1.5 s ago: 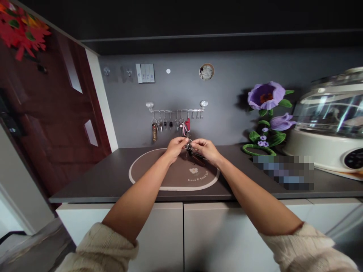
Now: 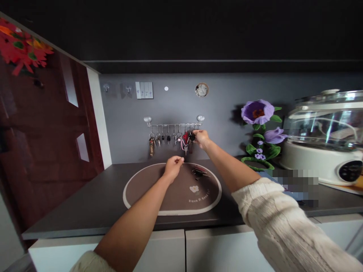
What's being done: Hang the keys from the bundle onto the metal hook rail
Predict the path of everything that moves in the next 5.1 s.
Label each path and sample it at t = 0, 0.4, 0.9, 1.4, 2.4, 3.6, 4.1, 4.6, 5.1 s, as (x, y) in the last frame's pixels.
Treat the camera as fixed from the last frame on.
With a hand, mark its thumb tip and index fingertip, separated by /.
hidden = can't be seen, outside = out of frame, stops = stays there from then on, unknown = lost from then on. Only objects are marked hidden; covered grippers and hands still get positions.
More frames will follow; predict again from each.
key ring with black-headed keys: (198, 172) (198, 172) (198, 172) (198, 172) (197, 174) (190, 171) (190, 170) (192, 168) (195, 163)
left hand: (185, 158)/(184, 160) (184, 158)/(184, 160) (184, 159)/(184, 161) (186, 164)/(187, 164) (191, 174)/(192, 174) (187, 161)/(187, 163) (189, 158)/(188, 161) stops

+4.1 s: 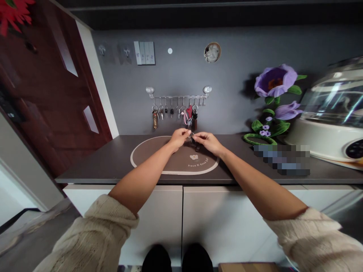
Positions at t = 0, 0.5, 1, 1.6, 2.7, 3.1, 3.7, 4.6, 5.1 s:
key ring with black-headed keys: (192, 140) (194, 139) (197, 133) (204, 115) (202, 115) stops
key with small red tag: (202, 138) (202, 138) (202, 138) (202, 138) (202, 138) (202, 138) (202, 138) (195, 139) (194, 138)
left hand: (192, 131)/(191, 134) (193, 130)/(192, 131) (190, 131)/(190, 133) (192, 134)/(191, 137) (192, 134)/(192, 137) (191, 134)/(191, 137) (190, 138)/(191, 138) (190, 140)/(191, 139) (192, 141)/(193, 142)
right hand: (194, 138)/(192, 138) (196, 135)/(195, 137) (200, 129)/(199, 132) (207, 109)/(205, 110) (202, 108)/(200, 111) (203, 113)/(200, 115) (202, 135)/(201, 135) (197, 140)/(195, 143) (195, 138)/(194, 141)

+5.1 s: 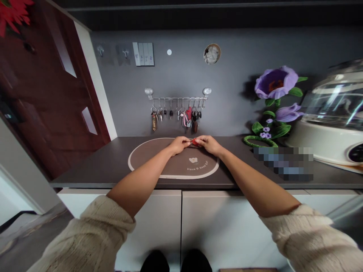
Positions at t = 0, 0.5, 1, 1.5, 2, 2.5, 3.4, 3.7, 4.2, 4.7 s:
key with small red tag: (193, 142) (191, 141) (188, 141) (191, 141) (193, 141) (199, 133) (206, 110) (206, 113) (205, 115) (205, 112)
left hand: (191, 143)/(193, 144) (189, 137)/(189, 139) (188, 132)/(187, 133) (191, 133)/(190, 133) (192, 133)/(192, 133) (191, 133)/(191, 132) (190, 136)/(190, 138) (190, 135)/(190, 139) (188, 135)/(189, 138) (184, 133)/(171, 115)
right hand: (195, 140)/(194, 144) (195, 141)/(194, 138) (192, 143)/(190, 139) (194, 137)/(192, 138) (195, 135)/(193, 137) (201, 128)/(201, 130) (207, 105)/(207, 105) (208, 107)/(207, 109) (208, 111)/(206, 112) (201, 120)/(210, 107)

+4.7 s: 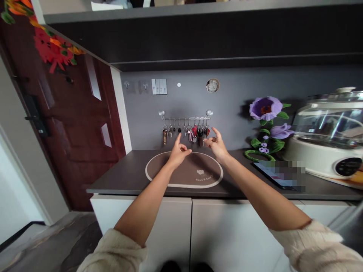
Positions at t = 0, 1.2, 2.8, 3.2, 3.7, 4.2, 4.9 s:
key bunch with black fob and brown strap: (200, 136) (199, 130) (203, 112) (199, 147) (194, 157) stops
key ring with black-headed keys: (205, 134) (204, 130) (209, 112) (201, 149) hidden hidden hidden
keys with brown cylindrical charm: (164, 136) (169, 131) (169, 141) (166, 152) (160, 163) stops
small set of silver keys: (170, 132) (172, 130) (170, 139) (167, 149) (164, 157) (158, 158) (158, 158)
small black-headed key: (174, 130) (174, 130) (172, 139) (171, 151) (166, 161) stops
black-headed key on ring: (179, 131) (179, 130) (173, 139) (173, 152) hidden hidden hidden
silver key on ring: (185, 133) (185, 133) (185, 133) (185, 133) (186, 131) (185, 142) (182, 162)
keys with pink strap: (191, 136) (191, 135) (196, 122) (204, 159) (205, 168) stops
keys with red fob: (195, 131) (195, 129) (201, 116) (203, 155) (201, 163) stops
left hand: (191, 150)/(180, 134) (178, 129)/(172, 129) (172, 136)/(172, 136) (172, 148)/(171, 148) (167, 156)/(164, 158) (167, 151)/(161, 159) (156, 138)/(154, 148)
right hand: (205, 139)/(212, 128) (191, 130)/(206, 126) (198, 113)/(210, 107) (198, 151)/(201, 143) (183, 133)/(189, 132) unknown

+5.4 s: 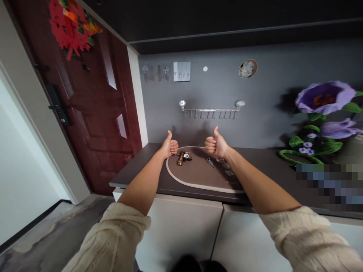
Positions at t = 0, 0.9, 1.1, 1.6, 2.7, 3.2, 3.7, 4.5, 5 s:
keys with brown cylindrical charm: (180, 159) (180, 159) (180, 159) (180, 155) (183, 152) (194, 151) (190, 147) (186, 131) (184, 126)
left hand: (170, 131)/(172, 144) (182, 151)/(183, 151) (182, 151)/(183, 150) (183, 143)/(182, 143) (184, 140)/(182, 139) (188, 138)/(188, 138) (186, 136)/(186, 137) (179, 131)/(179, 133) (178, 134)/(178, 135)
right hand: (215, 127)/(213, 141) (190, 152)/(188, 152) (190, 152)/(188, 152) (190, 146)/(188, 144) (186, 142)/(185, 141) (191, 137)/(191, 137) (191, 136)/(189, 136) (187, 119)/(188, 122) (186, 115)/(186, 116)

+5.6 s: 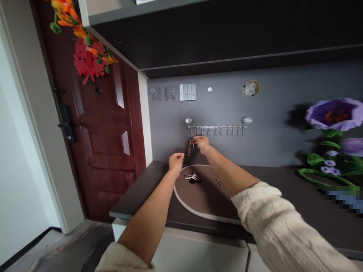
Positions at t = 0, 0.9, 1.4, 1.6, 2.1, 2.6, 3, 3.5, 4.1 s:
black-headed key on ring: hidden (195, 177) (193, 173) (193, 171) (194, 167) (195, 167) (197, 164) (201, 146) (196, 137)
left hand: (184, 154)/(185, 155) (196, 172)/(194, 174) (194, 167)/(194, 167) (193, 165)/(193, 165) (192, 161)/(192, 161) (194, 161)/(193, 161) (195, 160)/(195, 161) (193, 163)/(193, 164) (192, 163)/(193, 164)
right hand: (194, 138)/(193, 139) (201, 173)/(198, 172) (200, 173)/(197, 171) (199, 173)/(197, 171) (196, 163)/(195, 162) (196, 163)/(195, 163) (199, 160)/(199, 161) (203, 143)/(203, 144) (200, 134)/(198, 135)

